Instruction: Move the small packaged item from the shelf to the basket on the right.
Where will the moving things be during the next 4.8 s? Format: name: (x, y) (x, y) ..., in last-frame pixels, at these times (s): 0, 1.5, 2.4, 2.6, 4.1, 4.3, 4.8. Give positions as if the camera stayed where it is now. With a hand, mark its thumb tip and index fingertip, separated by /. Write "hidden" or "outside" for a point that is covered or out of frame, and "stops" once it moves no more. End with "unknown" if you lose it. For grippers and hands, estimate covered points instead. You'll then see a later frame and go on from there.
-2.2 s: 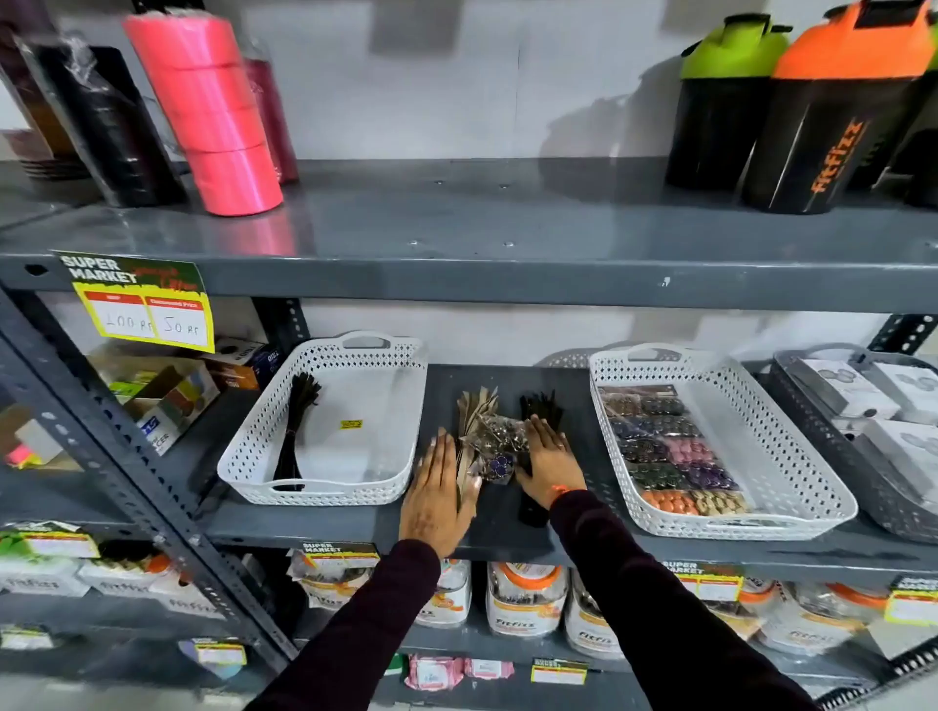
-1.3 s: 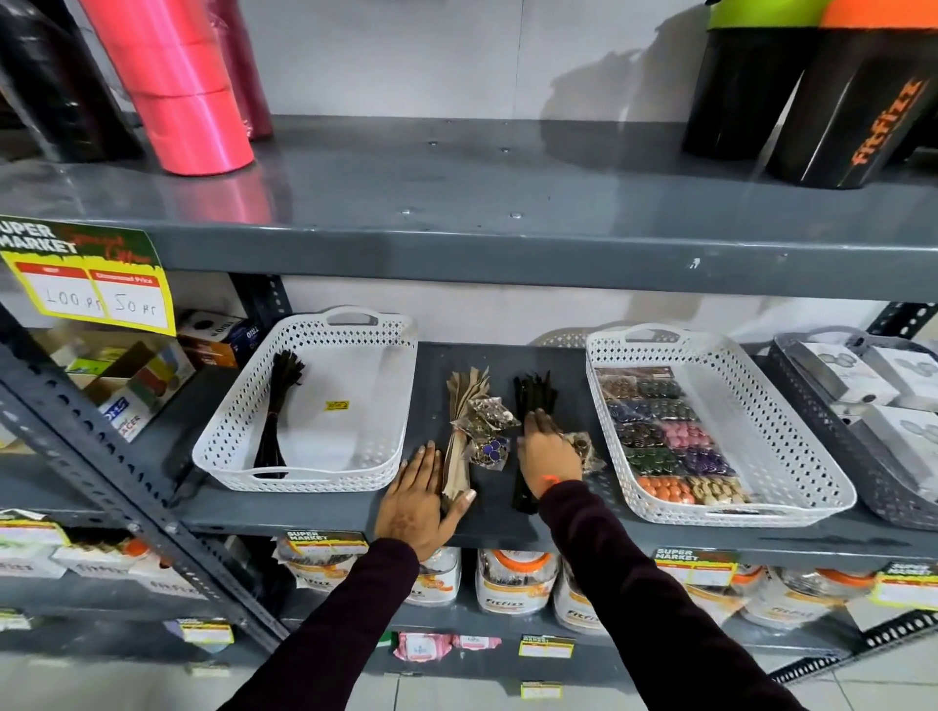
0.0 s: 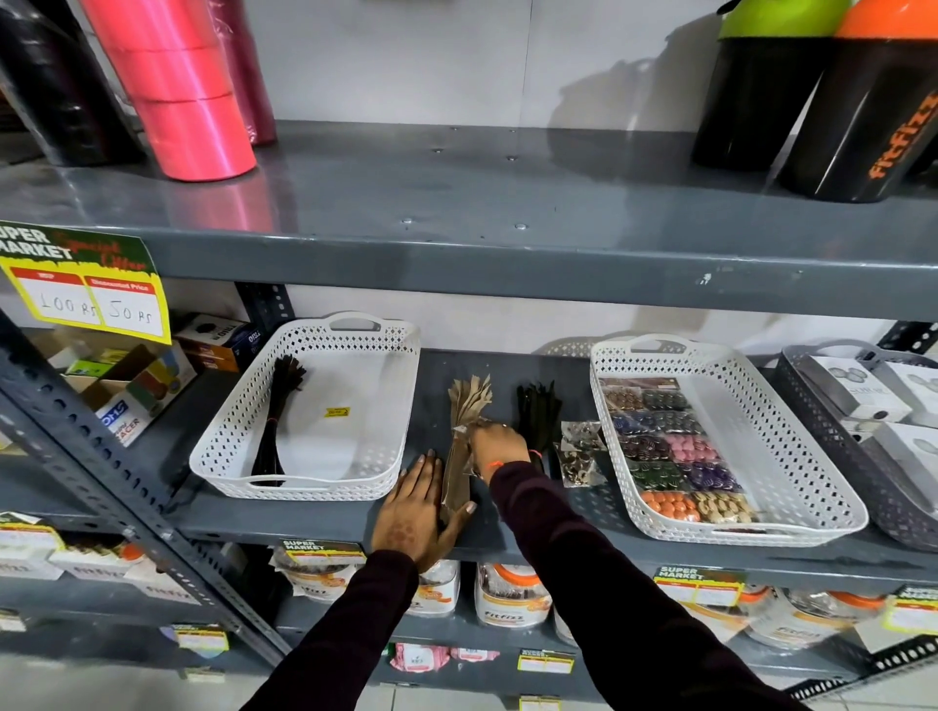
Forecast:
black zipper bundle: (538, 432) (541, 445) (497, 437) stops
small packet of gold trinkets: (478, 428) (582, 437) (582, 437) (584, 441) (625, 409) (728, 458) (719, 504)
small packet with blue trinkets: (492, 463) (492, 463) (572, 469) (578, 469) (632, 427) (684, 505) (684, 505)
left hand: (469, 496)/(434, 456) (468, 497)/(432, 474) (507, 500)/(465, 449) (551, 507)/(516, 459) (553, 511)/(512, 471) stops
right hand: (482, 437)/(475, 427) (524, 462)/(541, 433) (574, 516)/(590, 474) (587, 495)/(595, 445) (635, 415)/(636, 420) (723, 470)/(723, 471) (705, 501)/(707, 487)

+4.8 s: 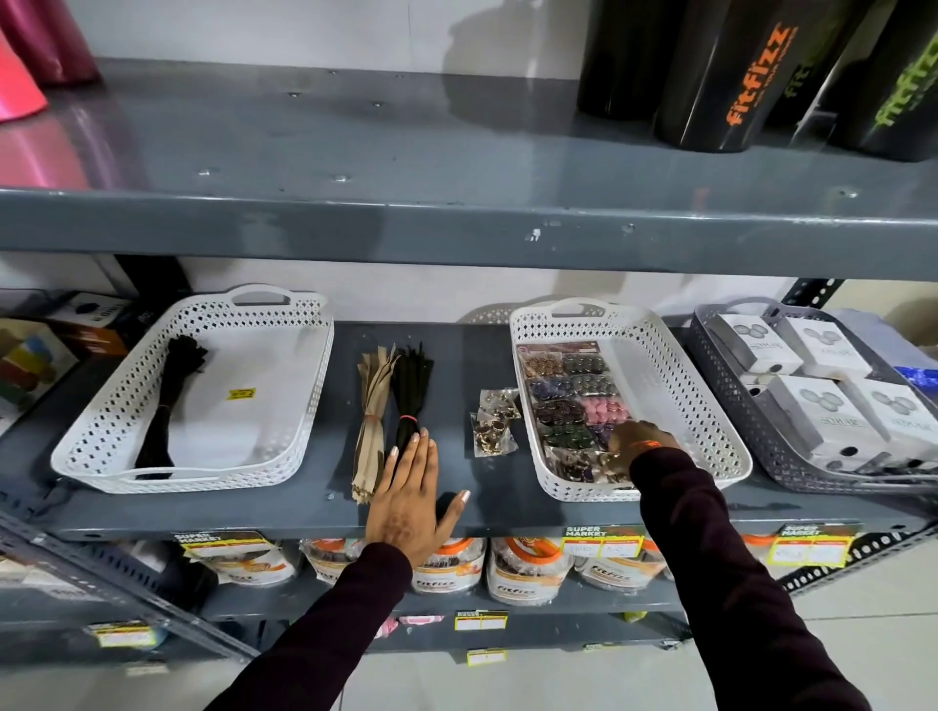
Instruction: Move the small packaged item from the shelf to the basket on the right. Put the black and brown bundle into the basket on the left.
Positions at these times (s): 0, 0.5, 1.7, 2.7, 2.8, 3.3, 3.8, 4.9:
black zipper bundle: (410, 410) (410, 410) (410, 410) (410, 410) (410, 410) (410, 410) (410, 410) (227, 400)
small packet of metal trinkets: (500, 405) (491, 404) (553, 437) (560, 430) stops
small packet of metal trinkets: (492, 434) (492, 434) (492, 434) (473, 418) (503, 379) (603, 431) hidden (563, 432)
left hand: (462, 484)/(424, 448) (462, 484)/(424, 446) (459, 482)/(422, 451) (461, 483)/(421, 449) (460, 483)/(422, 449) (459, 483)/(421, 454) (410, 444)/(370, 408) (164, 446)/(163, 442)
right hand: (610, 461)/(615, 447) (487, 407)/(493, 405) (565, 444)/(554, 412) (498, 419)/(487, 408) (540, 408)/(524, 384) (602, 444)/(606, 432) (518, 376)/(517, 371) (233, 384)/(261, 373)

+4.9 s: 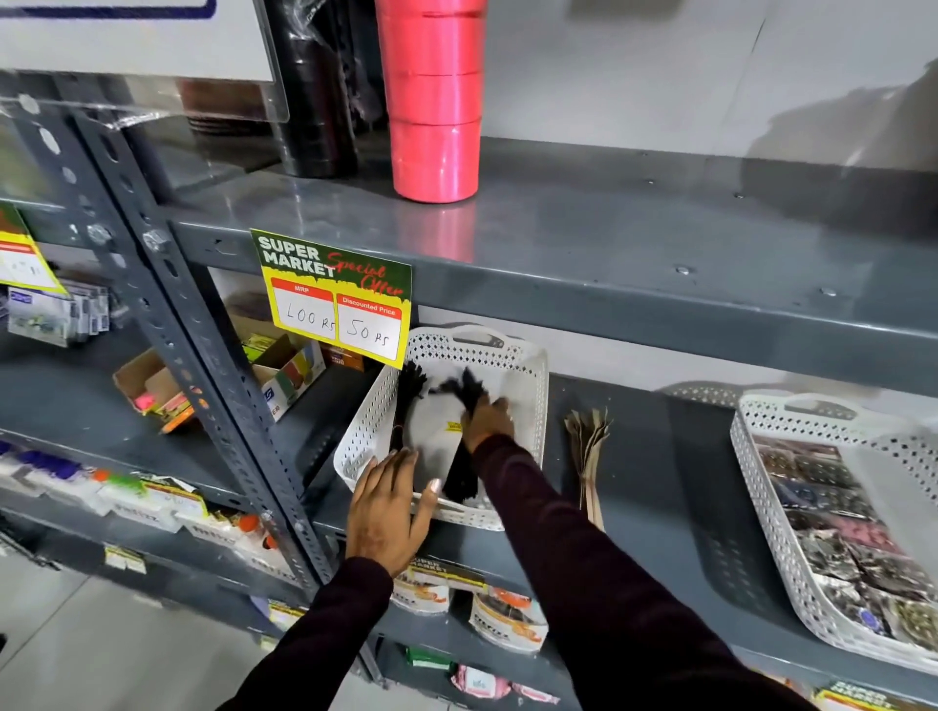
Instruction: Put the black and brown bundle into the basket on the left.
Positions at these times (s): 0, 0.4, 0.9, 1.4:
brown zipper bundle: (588, 469) (576, 469) (573, 477) (582, 404)
right hand: (466, 420)/(484, 413) (548, 414)/(563, 416) (564, 449)/(602, 425) (574, 380)/(591, 346)

